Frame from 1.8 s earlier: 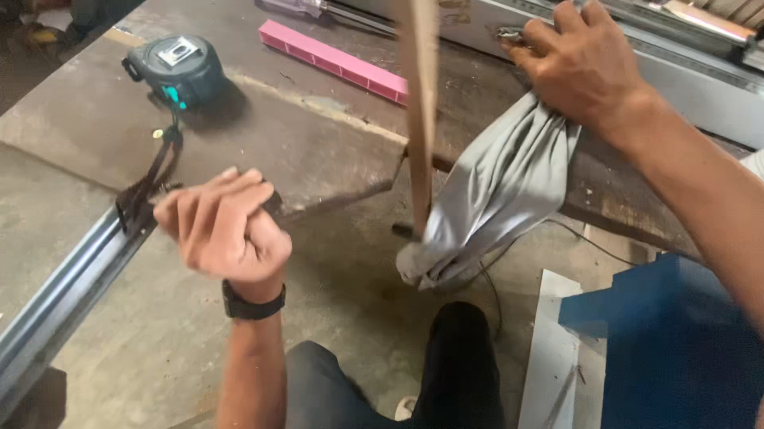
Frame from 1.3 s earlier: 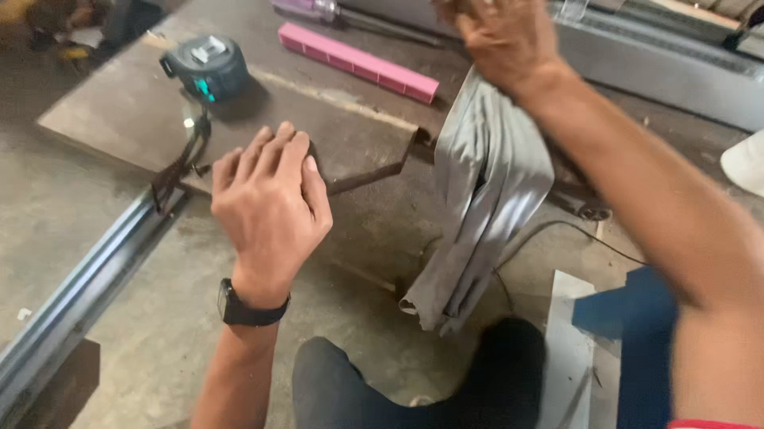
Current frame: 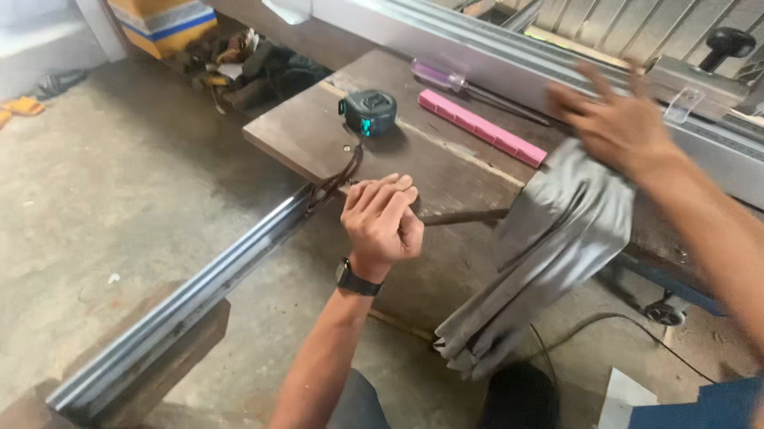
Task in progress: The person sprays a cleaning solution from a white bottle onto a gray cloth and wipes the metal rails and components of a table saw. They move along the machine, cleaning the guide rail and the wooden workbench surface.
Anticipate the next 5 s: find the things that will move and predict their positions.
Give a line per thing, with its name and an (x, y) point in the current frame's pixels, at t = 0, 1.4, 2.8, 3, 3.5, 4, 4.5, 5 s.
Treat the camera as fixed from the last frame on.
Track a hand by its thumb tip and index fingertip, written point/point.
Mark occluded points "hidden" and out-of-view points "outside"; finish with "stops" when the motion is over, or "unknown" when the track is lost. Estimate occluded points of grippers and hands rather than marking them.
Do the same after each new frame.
gray cloth: (549, 244) (549, 239) (548, 257) (554, 210) (511, 265) (567, 233) (552, 233) (547, 226)
white spray bottle with red trigger: outside outside outside outside outside (453, 107) (484, 119) (490, 106)
left hand: (403, 213)/(416, 197) (405, 215)/(421, 204) outside outside outside (526, 91)/(517, 72) (568, 118)/(560, 95) (584, 51)/(559, 56)
right hand: (584, 131)/(546, 102) (620, 95)/(555, 91) (601, 123)/(606, 86) (629, 115)/(610, 98) (602, 89)/(650, 67) (675, 78)/(685, 73) (584, 107)/(602, 95) (610, 89)/(630, 83)

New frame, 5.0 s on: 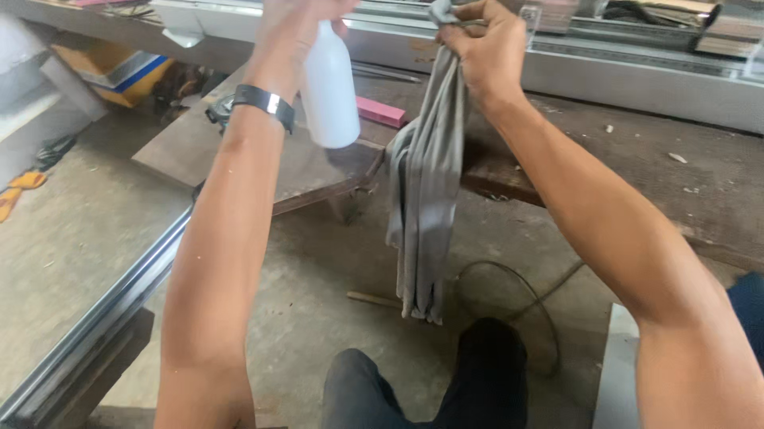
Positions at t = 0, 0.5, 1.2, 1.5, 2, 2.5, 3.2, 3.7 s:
gray cloth: (427, 179) (429, 178) (428, 185) (427, 186) (429, 189) (428, 184) (432, 190) (447, 185)
white spray bottle with red trigger: (328, 77) (299, 75) (336, 66) (338, 67) (335, 68) (334, 72) (323, 78) (314, 81)
left hand: (352, 5)/(330, 17) (350, 38)/(336, 8) (393, 47)/(388, 35) (397, 45)/(386, 34) (387, 40)/(383, 41) (391, 41)/(386, 45) outside/(319, 1) (301, 16)/(288, 24)
right hand: (437, 30)/(453, 19) (429, 33)/(447, 18) (430, 52)/(436, 33) (428, 49)/(433, 35) (430, 51)/(434, 37) (426, 53)/(433, 37) (473, 33)/(478, 40) (452, 54)/(453, 52)

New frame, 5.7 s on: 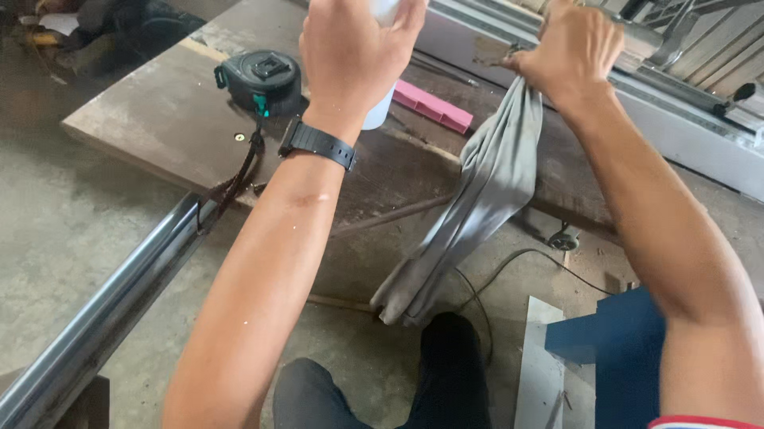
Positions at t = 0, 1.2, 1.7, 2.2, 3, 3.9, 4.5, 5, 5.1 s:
gray cloth: (483, 197) (463, 195) (457, 193) (457, 192) (453, 188) (448, 194) (454, 202) stops
white spray bottle with red trigger: (382, 69) (386, 61) (389, 57) (391, 53) (390, 57) (388, 49) (389, 59) stops
right hand: (485, 59)/(539, 50) (453, 48)/(495, 19) (446, 44)/(498, 48) (444, 35)/(497, 41) (445, 28)/(491, 31) (451, 63)/(497, 7) (454, 62)/(495, 6) (446, 53)/(495, 40) (472, 62)/(502, 50)

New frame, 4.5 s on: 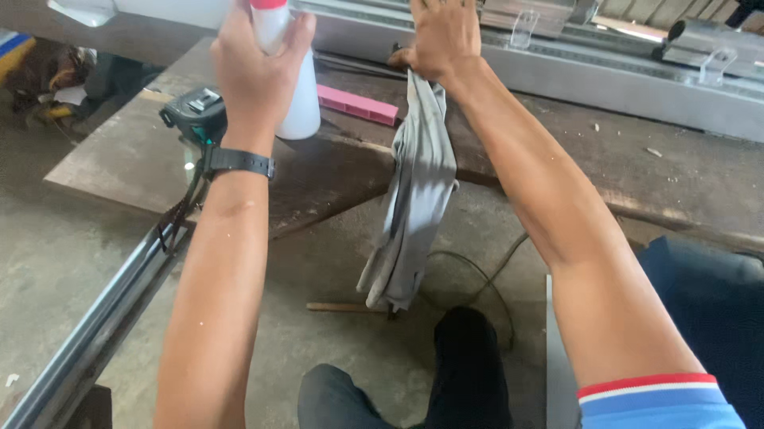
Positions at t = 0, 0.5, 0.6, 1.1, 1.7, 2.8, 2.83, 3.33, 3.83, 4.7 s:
gray cloth: (417, 191) (418, 188) (417, 188) (414, 188) (409, 192) (437, 174) (441, 174) (438, 202) (437, 208) (442, 200)
left hand: (306, 12)/(280, 15) (306, 11)/(284, 8) (306, 7)/outside (311, 14)/outside (436, 87)/(429, 61) (444, 139)/(413, 116) (443, 139)/(413, 115) (445, 141)/(416, 116) (457, 148)/(433, 117) (446, 177)/(450, 123)
right hand: (386, 60)/outside (377, 53)/(421, 30) (404, 56)/(431, 39) (407, 59)/(425, 32) (415, 48)/(420, 9) (389, 59)/(411, 8) (391, 59)/(411, 11) (405, 59)/(420, 8) (437, 58)/(434, 28) (452, 62)/(433, 7)

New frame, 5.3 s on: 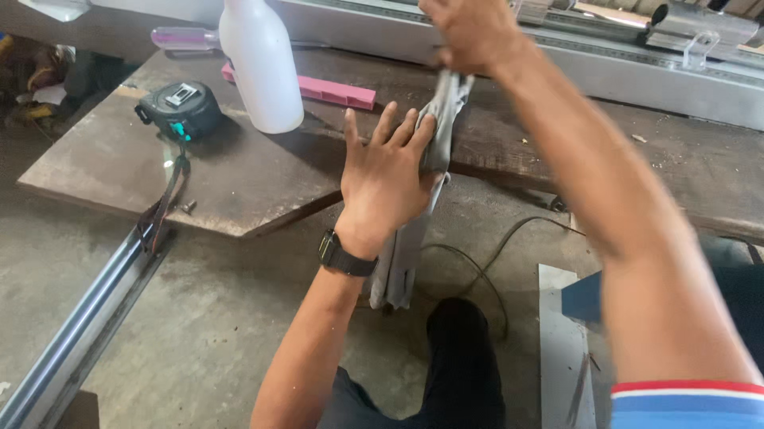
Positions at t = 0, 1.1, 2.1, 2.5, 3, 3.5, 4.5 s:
gray cloth: (430, 197) (428, 190) (426, 193) (417, 202) (406, 195) (402, 194) (377, 188)
left hand: (439, 174)/(429, 115) (439, 171)/(423, 111) (438, 169)/(419, 110) (451, 146)/(421, 107) (407, 44)/(402, 42) (399, 33)/(388, 42) (346, 18)/(352, 11)
right hand: (424, 59)/outside (398, 33)/(423, 16) (396, 28)/(418, 4) (376, 31)/(417, 7) (425, 39)/outside (426, 49)/(404, 5) (684, 170)/(668, 156)

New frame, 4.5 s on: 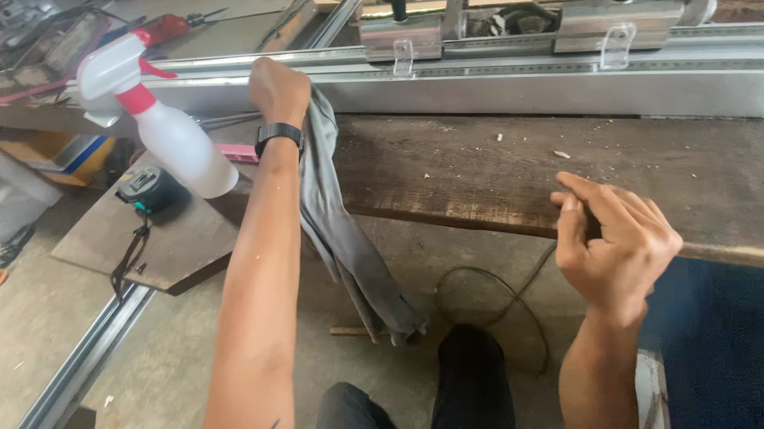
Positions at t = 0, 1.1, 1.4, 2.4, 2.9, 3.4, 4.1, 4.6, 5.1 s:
gray cloth: (340, 226) (330, 221) (328, 219) (340, 215) (340, 220) (344, 223) (346, 219) (355, 220) (352, 217)
left hand: (287, 86)/(286, 81) (310, 96)/(310, 71) (316, 96)/(311, 70) (324, 95)/(317, 64) (315, 96)/(314, 68) (367, 93)/(363, 67) (340, 90)/(358, 58) (362, 101)/(365, 62) (384, 91)/(364, 57)
right hand: (581, 192)/(560, 178) (590, 200)/(569, 182) (586, 198)/(569, 182) (591, 201)/(578, 184) (589, 201)/(575, 187) (588, 198)/(575, 183) (590, 193)/(576, 179) (517, 70)/(525, 46) (522, 67)/(522, 62)

